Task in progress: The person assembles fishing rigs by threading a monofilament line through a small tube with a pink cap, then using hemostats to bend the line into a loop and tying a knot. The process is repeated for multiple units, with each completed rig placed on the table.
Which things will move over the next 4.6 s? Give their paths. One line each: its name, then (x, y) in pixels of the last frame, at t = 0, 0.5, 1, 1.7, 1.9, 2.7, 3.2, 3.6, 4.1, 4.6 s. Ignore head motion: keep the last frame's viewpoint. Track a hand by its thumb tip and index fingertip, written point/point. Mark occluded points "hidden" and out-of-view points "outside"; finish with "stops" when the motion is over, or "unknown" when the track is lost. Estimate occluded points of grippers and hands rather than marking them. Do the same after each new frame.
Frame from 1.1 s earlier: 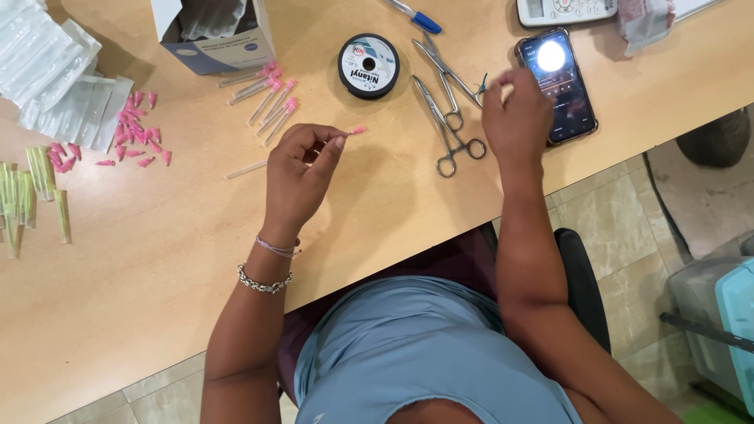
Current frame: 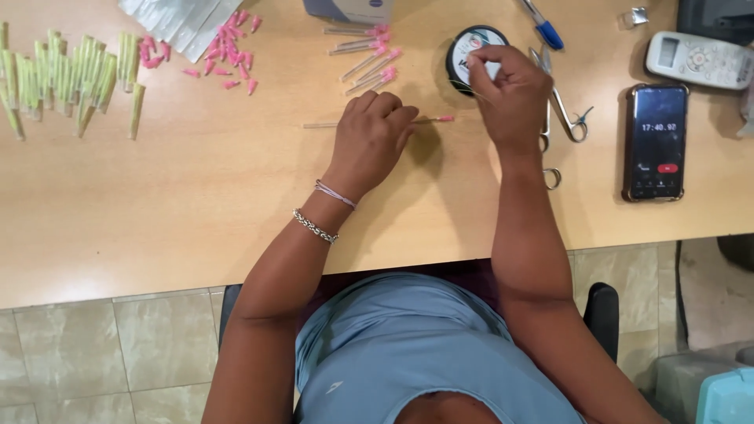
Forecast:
needle with pink hub: (431, 120) (433, 125) (411, 111) (373, 88) (377, 93) (380, 97) stops
thin monofilament line: (469, 90) (537, 52) (497, 71) (438, 100) (421, 110) (415, 128) stops
left hand: (412, 125)/(410, 115) (436, 113)/(417, 128) (411, 120)/(419, 124) (367, 83)/(367, 68) (361, 81)/(361, 68) (362, 81)/(359, 74) stops
right hand: (475, 56)/(472, 55) (519, 40)/(515, 42) (611, 26)/(602, 33) (447, 96)/(446, 102) (431, 109)/(433, 110) (428, 123)/(425, 126) (424, 124)/(425, 128) (424, 125)/(424, 129) (419, 123)/(420, 126) (396, 136)/(416, 94)

